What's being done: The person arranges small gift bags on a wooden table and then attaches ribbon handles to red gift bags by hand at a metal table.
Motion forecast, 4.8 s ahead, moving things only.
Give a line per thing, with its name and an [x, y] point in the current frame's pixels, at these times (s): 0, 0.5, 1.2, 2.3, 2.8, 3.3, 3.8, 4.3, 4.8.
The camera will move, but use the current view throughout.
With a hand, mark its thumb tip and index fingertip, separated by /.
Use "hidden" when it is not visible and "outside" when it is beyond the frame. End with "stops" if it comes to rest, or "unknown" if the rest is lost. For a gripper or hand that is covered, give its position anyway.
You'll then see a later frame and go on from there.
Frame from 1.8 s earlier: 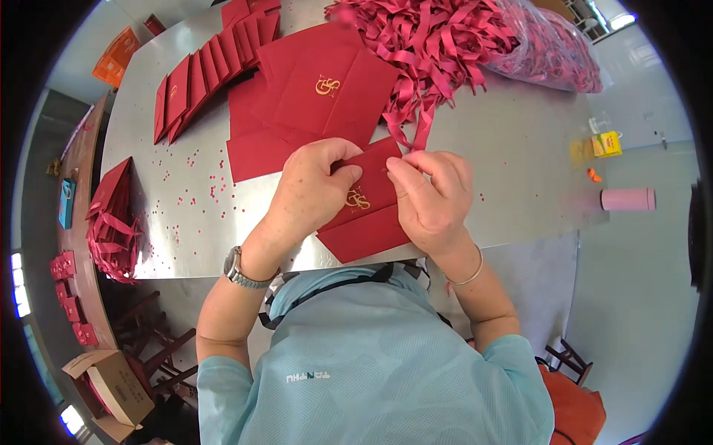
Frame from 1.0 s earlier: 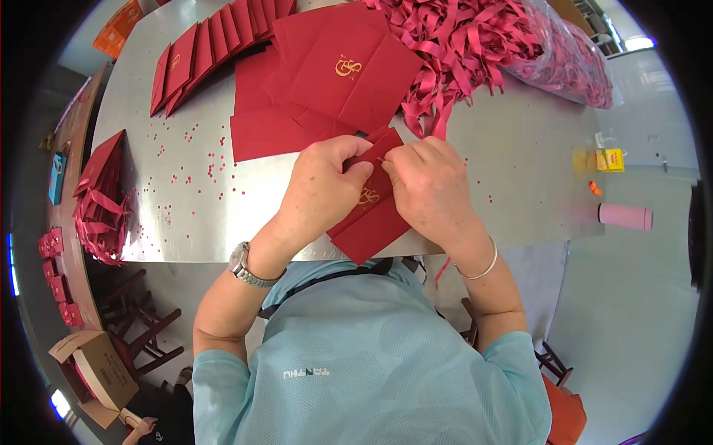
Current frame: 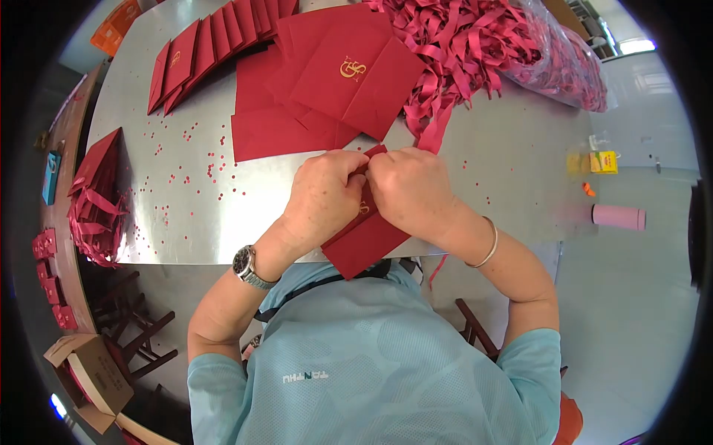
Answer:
red gift bag with gold logo: [365, 214] [362, 212] [352, 216] [362, 226] [366, 212] [359, 201] [368, 243] [388, 249] [349, 227]
pink ribbon handle: [373, 167] [366, 170] [361, 175] [370, 181] [409, 191] [425, 175] [419, 260] [422, 254] [381, 196]
left hand: [357, 176]/[363, 162] [351, 179]/[355, 164] [334, 170]/[343, 159] [280, 157]/[279, 145] [320, 218]/[311, 209] [319, 186]/[313, 180] [342, 242]/[344, 229] [356, 287]/[365, 284] [320, 207]/[318, 198]
right hand: [376, 174]/[385, 175] [374, 179]/[386, 182] [367, 180]/[362, 154] [382, 196]/[386, 175] [441, 215]/[438, 174] [526, 242]/[518, 197] [373, 217]/[371, 207] [364, 205]/[368, 201] [406, 192]/[392, 160]

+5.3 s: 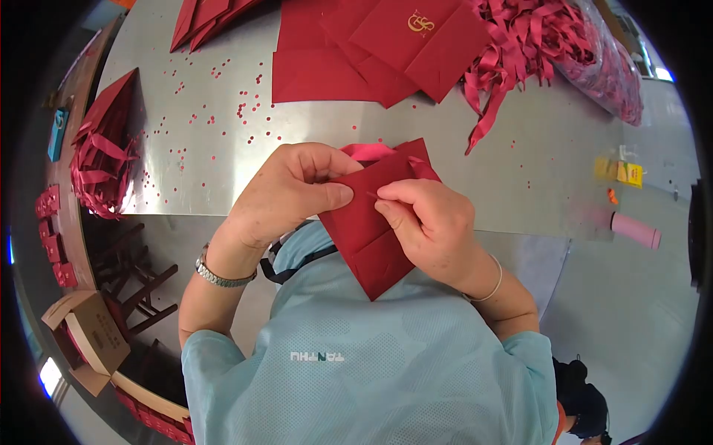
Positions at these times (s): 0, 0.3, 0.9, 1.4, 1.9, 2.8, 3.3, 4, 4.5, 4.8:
red gift bag with gold logo: [377, 220] [384, 194] [385, 188] [393, 195] [384, 186] [372, 174] [381, 179] [396, 167] [393, 163] [392, 163]
pink ribbon handle: [417, 167] [414, 140] [406, 136] [412, 144] [405, 139] [388, 121] [396, 136] [433, 148] [355, 152] [357, 152]
left hand: [344, 193]/[357, 175] [351, 190]/[364, 165] [346, 182]/[358, 166] [350, 185]/[363, 179] [346, 186]/[353, 179] [345, 178]/[348, 162] [338, 176]/[346, 170] [340, 173]/[347, 166] [273, 111]/[278, 83] [330, 123]/[335, 112]
right hand: [380, 205]/[387, 196] [386, 191]/[387, 190] [383, 187]/[380, 187] [379, 195]/[378, 187] [376, 188]/[373, 179] [366, 175]/[377, 179] [357, 201]/[363, 168] [411, 237]/[404, 234] [382, 233]/[379, 210] [382, 233]/[379, 211]

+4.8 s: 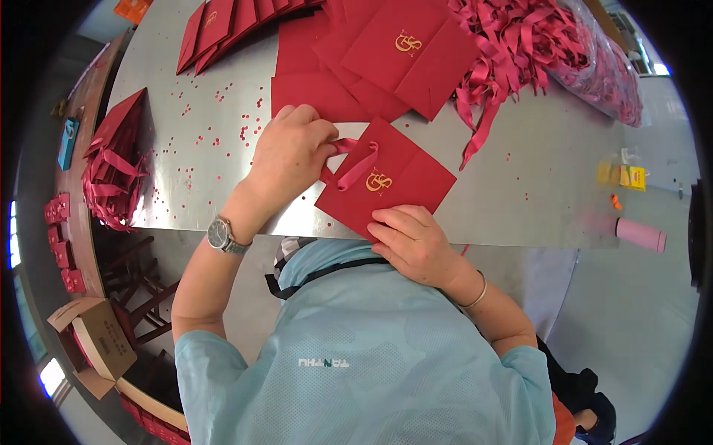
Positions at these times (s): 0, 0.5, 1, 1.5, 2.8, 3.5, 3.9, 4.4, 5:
red gift bag with gold logo: [385, 181] [384, 182] [383, 185] [386, 189] [372, 201] [382, 210] [381, 213] [364, 219] [362, 221]
pink ribbon handle: [352, 172] [345, 172] [344, 173] [341, 180] [341, 106] [375, 112] [373, 119] [366, 123] [360, 124]
pink ribbon handle: [483, 128] [483, 128] [483, 128] [483, 128] [483, 128] [487, 121] [468, 144] [451, 147] [445, 148]
left hand: [325, 145]/[330, 135] [328, 126]/[328, 126] [316, 160]/[335, 140] [320, 169]/[352, 148] [301, 118]/[313, 97] [373, 168]/[366, 150] [370, 179]/[372, 176] [362, 191]/[372, 185] [360, 195]/[369, 185]
right hand: [378, 250]/[373, 229] [380, 251]/[374, 230] [375, 254]/[370, 225] [389, 245]/[376, 231] [428, 188]/[409, 174] [480, 163]/[477, 151] [444, 204]/[449, 197] [385, 196]/[394, 194] [383, 189]/[384, 187]

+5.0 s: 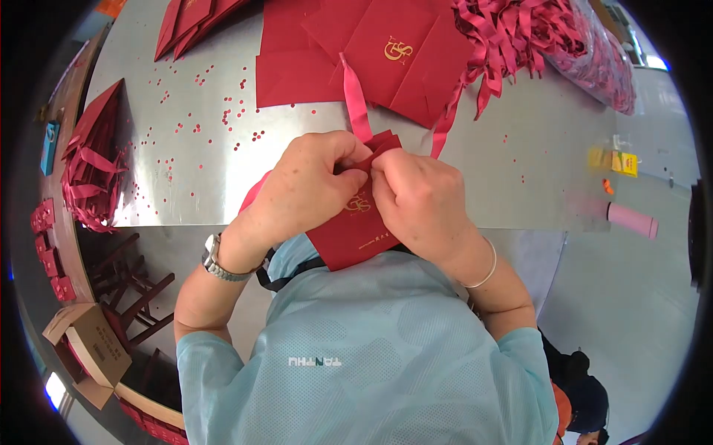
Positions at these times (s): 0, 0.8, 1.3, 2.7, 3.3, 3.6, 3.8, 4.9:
red gift bag with gold logo: [359, 207] [351, 216] [354, 221] [357, 207] [356, 201] [356, 205] [356, 206] [336, 210]
pink ribbon handle: [355, 102] [344, 104] [341, 117] [357, 116] [337, 105] [338, 109] [338, 110] [330, 108]
pink ribbon handle: [443, 128] [442, 126] [385, 186] [428, 179] [438, 176] [449, 172] [453, 176] [375, 160]
left hand: [356, 178]/[365, 168] [353, 167]/[362, 170] [352, 180]/[355, 175] [315, 196]/[311, 190] [310, 175]/[305, 178] [309, 178]/[306, 181] [308, 180]/[308, 179] [288, 209]/[294, 196]
right hand: [380, 171]/[383, 170] [360, 191]/[376, 159] [364, 210]/[378, 168] [467, 210]/[454, 171] [515, 209]/[506, 193] [554, 242]/[544, 209] [557, 256]/[542, 231] [320, 207]/[321, 201]

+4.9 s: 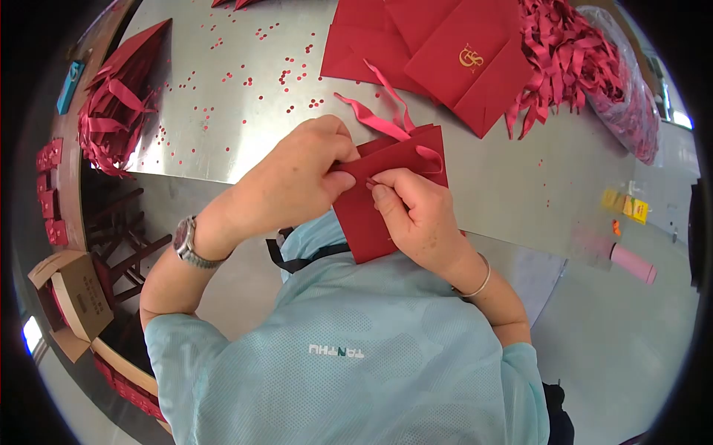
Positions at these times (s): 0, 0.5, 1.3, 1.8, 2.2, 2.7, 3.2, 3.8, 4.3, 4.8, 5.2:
red gift bag with gold logo: [390, 195] [385, 191] [366, 197] [387, 193] [387, 195] [388, 190] [397, 179] [402, 178] [406, 177] [409, 177] [431, 183]
pink ribbon handle: [392, 95] [391, 95] [392, 93] [383, 88] [390, 95] [386, 96] [386, 95] [385, 96] [391, 97] [401, 84] [409, 94]
pink ribbon handle: [428, 155] [424, 152] [394, 153] [411, 150] [420, 151] [421, 152] [413, 158] [384, 155] [406, 148] [418, 143] [417, 151]
left hand: [340, 183]/[349, 171] [342, 176]/[348, 174] [333, 175]/[337, 166] [335, 173]/[337, 167] [340, 170]/[349, 163] [346, 166]/[353, 165] [315, 116]/[323, 111] [255, 105]/[268, 87] [358, 91]/[361, 91] [360, 66]/[366, 58] [326, 212]/[316, 196]
right hand: [375, 187]/[376, 183] [369, 184]/[373, 182] [358, 176]/[372, 186] [355, 178]/[368, 185] [354, 186]/[365, 163] [346, 198]/[367, 159] [371, 246]/[363, 235] [372, 246]/[367, 240] [374, 245]/[369, 240] [371, 249]/[369, 241] [379, 260]/[372, 249]

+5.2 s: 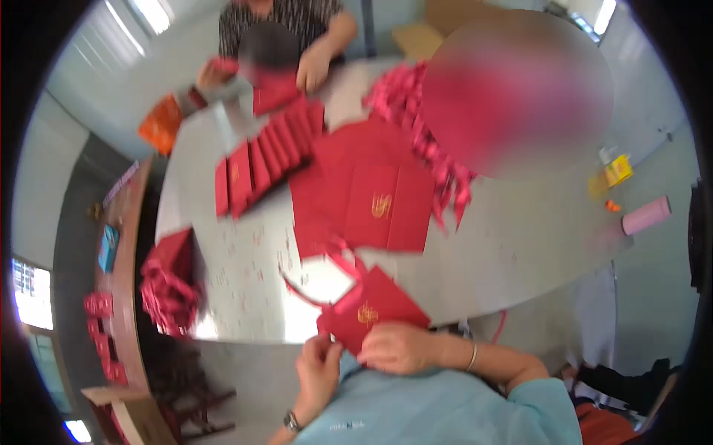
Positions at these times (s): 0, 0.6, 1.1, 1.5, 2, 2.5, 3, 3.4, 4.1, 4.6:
red gift bag with gold logo: [373, 309] [391, 321] [363, 352] [393, 367] [579, 206] [574, 179] stops
pink ribbon handle: [350, 256] [390, 262] [352, 301] [382, 305] [590, 171] [576, 159] [559, 147] stops
pink ribbon handle: [348, 298] [383, 300] [346, 356] [388, 366] [602, 191] [589, 173] [583, 172] stops
red gift bag with gold logo: [389, 208] [389, 208] [389, 208] [389, 208] [389, 208] [389, 208] [390, 206] [385, 219] [400, 280] [415, 305]
pink ribbon handle: hidden hidden hidden hidden hidden hidden hidden hidden [462, 199] [508, 253]
left hand: [335, 346]/[326, 338] [350, 336]/[345, 318] [349, 332]/[369, 307] [368, 309]/[372, 282] [360, 250]/[363, 213] [354, 232]/[355, 195] [367, 194]/[358, 162] [360, 219]/[347, 198] [382, 259]/[387, 245] [411, 278]/[410, 269]
right hand: [370, 366]/[361, 360] [410, 287]/[411, 269] [364, 333]/[371, 295] [405, 352]/[428, 314] [610, 213]/[609, 209] [577, 193]/[587, 192] [450, 202]/[451, 184] [412, 223]/[423, 182] [462, 185]/[465, 183] [468, 234]/[469, 222]

